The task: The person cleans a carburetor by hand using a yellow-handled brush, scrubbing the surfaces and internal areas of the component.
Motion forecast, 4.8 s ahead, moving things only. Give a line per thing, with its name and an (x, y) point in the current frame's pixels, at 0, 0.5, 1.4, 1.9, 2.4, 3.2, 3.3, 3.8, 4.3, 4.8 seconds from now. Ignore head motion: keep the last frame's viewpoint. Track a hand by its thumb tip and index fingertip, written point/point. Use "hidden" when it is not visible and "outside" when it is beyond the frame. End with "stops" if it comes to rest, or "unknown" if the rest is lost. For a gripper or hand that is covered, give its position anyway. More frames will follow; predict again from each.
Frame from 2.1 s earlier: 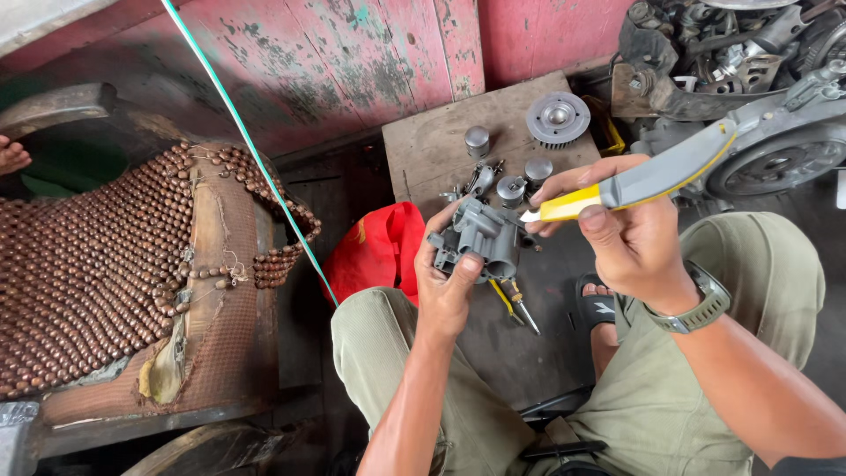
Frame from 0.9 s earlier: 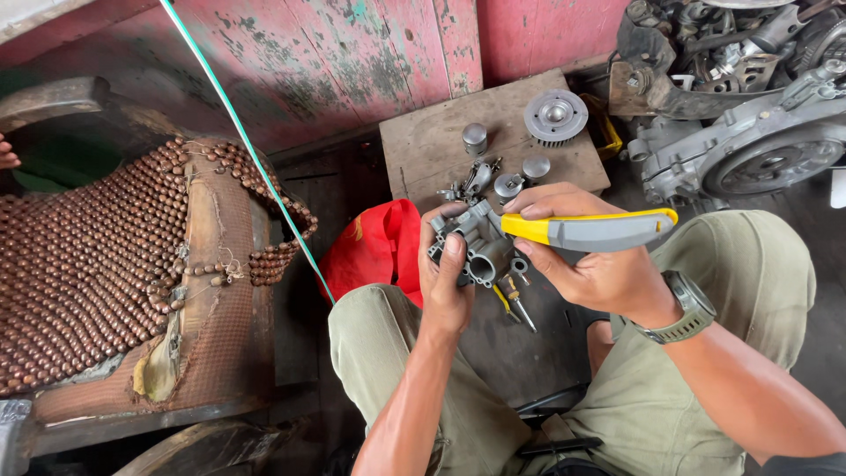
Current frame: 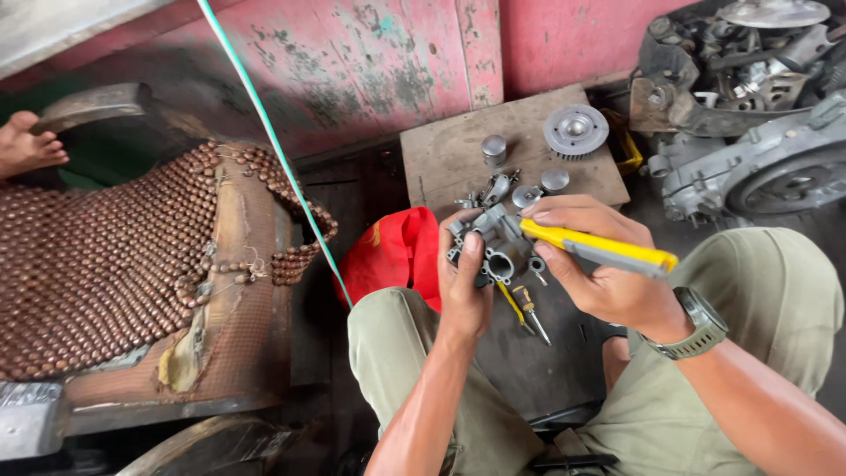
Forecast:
yellow and grey utility knife: (595, 247) (608, 225) (626, 218) (622, 217) (616, 227) (631, 217) (633, 219) (601, 231) (591, 243) (591, 236)
left hand: (471, 239)/(480, 218) (471, 241)/(472, 222) (443, 224)/(477, 204) (428, 232)/(481, 189) (436, 233)/(477, 184) (432, 230)/(476, 179) (432, 230)/(475, 180) (431, 229)/(477, 181) (434, 232)/(477, 189) (435, 231)/(477, 189)
right hand: (544, 243)/(536, 222) (555, 238)/(548, 207) (572, 231)/(564, 209) (562, 231)/(553, 219) (552, 246)/(550, 230) (576, 244)/(560, 234) (572, 246)/(560, 232) (542, 259)/(543, 242) (531, 271)/(534, 251) (531, 260)/(537, 242)

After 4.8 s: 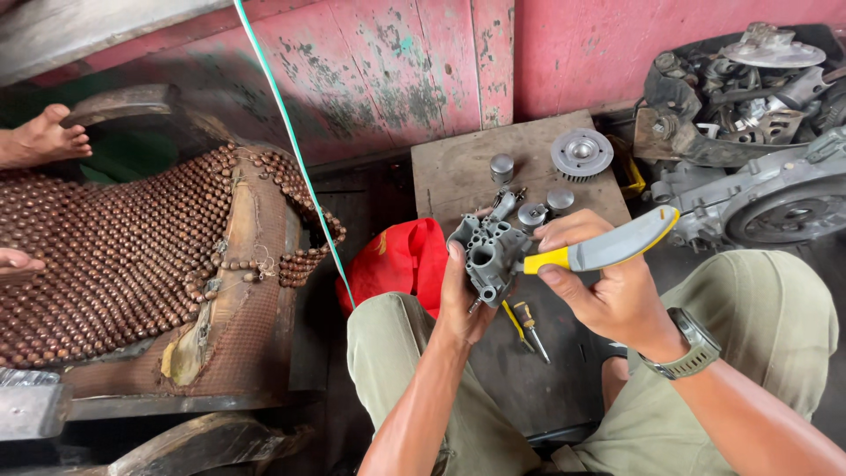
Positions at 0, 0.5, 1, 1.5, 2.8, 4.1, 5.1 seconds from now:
yellow and grey utility knife: (600, 247) (605, 241) (596, 251) (587, 254) (573, 246) (562, 250) (577, 255)
left hand: (451, 236)/(493, 200) (462, 242)/(495, 204) (469, 255)/(485, 233) (468, 253)/(481, 249) (468, 241)/(484, 245) (455, 239)/(486, 242) (457, 244)/(467, 227)
right hand: (543, 266)/(549, 251) (547, 259)/(552, 250) (537, 273)/(541, 261) (529, 276)/(531, 262) (522, 267)/(525, 253) (517, 271)/(515, 254) (526, 270)/(526, 253)

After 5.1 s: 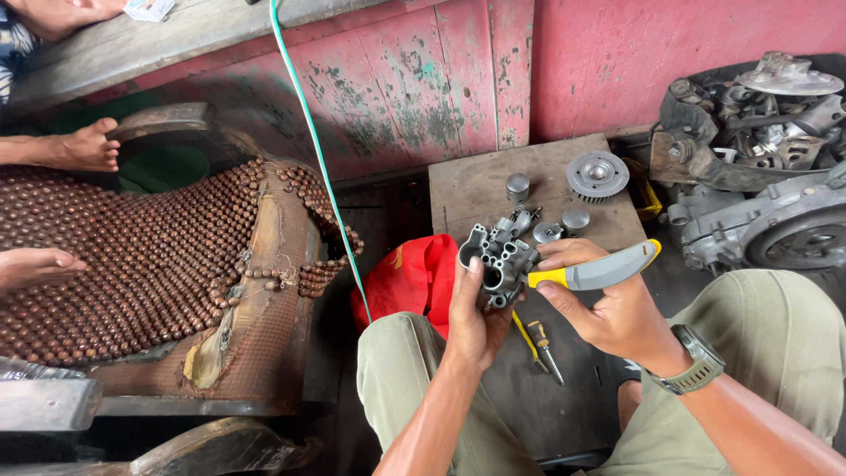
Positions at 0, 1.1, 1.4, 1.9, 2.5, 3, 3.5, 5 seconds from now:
grey metal carburetor body: (498, 264) (497, 262) (496, 263) (495, 264) (494, 265) (492, 265) (492, 262) (563, 270)
yellow and grey utility knife: (595, 271) (594, 276) (592, 275) (592, 279) (591, 286) (587, 283) (589, 285) (634, 233)
left hand: (476, 258)/(486, 242) (481, 257)/(491, 235) (483, 259)/(491, 242) (481, 263)/(490, 244) (476, 264)/(485, 244) (473, 262)/(482, 243) (470, 258)/(489, 241) (526, 289)/(517, 295)
right hand: (543, 284)/(544, 268) (544, 288)/(544, 272) (544, 286)/(542, 269) (543, 291)/(540, 277) (538, 298)/(540, 284) (537, 293)/(539, 279) (549, 293)/(536, 281) (596, 219)/(595, 206)

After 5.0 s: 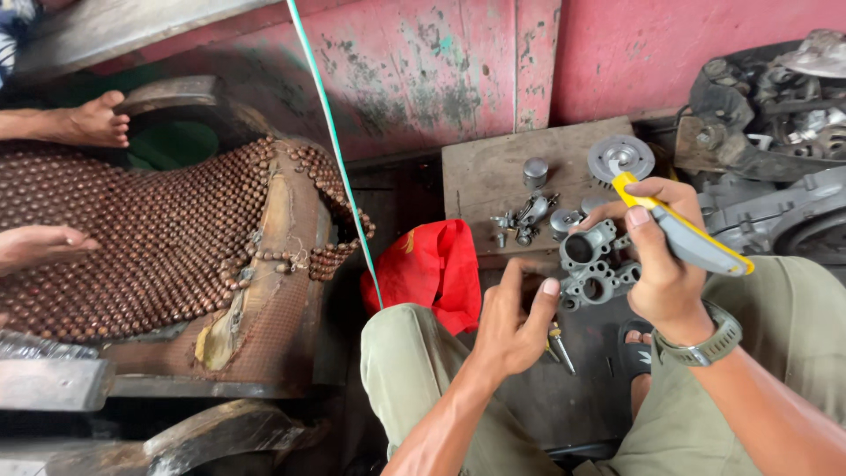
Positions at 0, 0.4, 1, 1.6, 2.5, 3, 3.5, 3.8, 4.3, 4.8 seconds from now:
grey metal carburetor body: (596, 264) (612, 258) (615, 257) (614, 256) (605, 254) (601, 251) (602, 254) (602, 257) (589, 254) (586, 260)
yellow and grey utility knife: (678, 227) (703, 219) (705, 218) (704, 216) (693, 216) (686, 211) (688, 211) (682, 208) (660, 204) (653, 204)
left hand: (553, 283)/(542, 288) (568, 290)/(559, 292) (563, 289)/(542, 310) (560, 288)/(539, 314) (555, 284)/(547, 312) (550, 286)/(542, 303) (559, 291)/(549, 295) (556, 295)/(550, 294) (556, 304)/(550, 292) (556, 312)/(552, 307)
right hand: (637, 211)/(635, 196) (661, 202)/(656, 183) (667, 200)/(659, 185) (663, 198)/(656, 185) (657, 194)/(647, 183) (649, 189)/(644, 177) (651, 189)/(641, 179) (647, 191)/(634, 180) (625, 182)/(611, 171) (618, 191)/(603, 183)

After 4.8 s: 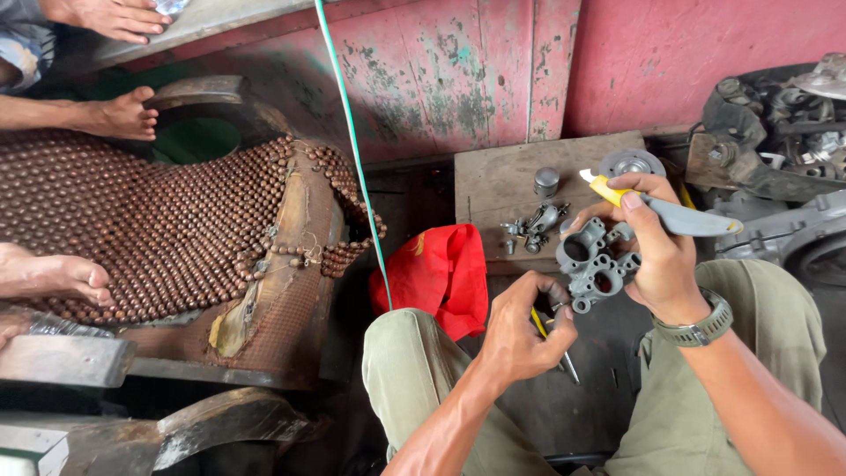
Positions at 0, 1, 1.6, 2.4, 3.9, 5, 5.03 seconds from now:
grey metal carburetor body: (595, 263) (592, 275) (582, 285) (561, 248) (539, 260) (547, 282) (547, 282)
yellow and grey utility knife: (662, 212) (653, 217) (637, 239) (732, 275) (654, 244) (628, 269) (627, 269)
left hand: (563, 314)/(560, 308) (557, 312)/(560, 314) (550, 248)/(605, 269) (515, 228)/(575, 219) (502, 252)/(547, 247) (532, 264)/(546, 262) (532, 264)/(547, 261)
right hand: (629, 198)/(614, 190) (616, 210)/(602, 200) (600, 231)/(586, 211) (671, 255)/(677, 234) (608, 226)/(605, 199) (581, 268)/(579, 234) (582, 267)/(579, 234)

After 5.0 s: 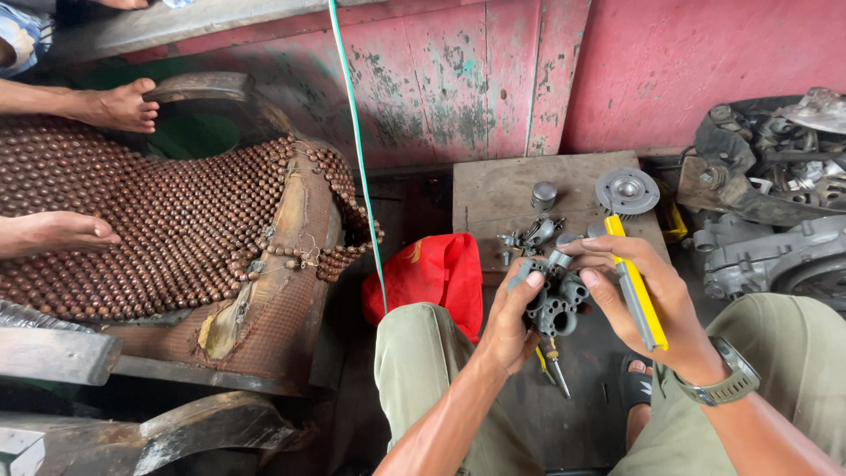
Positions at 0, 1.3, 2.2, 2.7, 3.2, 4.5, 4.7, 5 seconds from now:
yellow and grey utility knife: (634, 282) (636, 281) (635, 282) (625, 283) (621, 284) (611, 291) stops
left hand: (538, 274)/(552, 272) (527, 264)/(541, 260) (529, 265)/(546, 259) (531, 263)/(548, 260) (534, 267)/(548, 264) (519, 256)/(538, 260) stops
right hand: (589, 278)/(588, 246) (594, 278)/(588, 247) (593, 281)/(585, 245) (587, 282)/(573, 249) (585, 286)/(569, 250) (574, 292)/(560, 261) stops

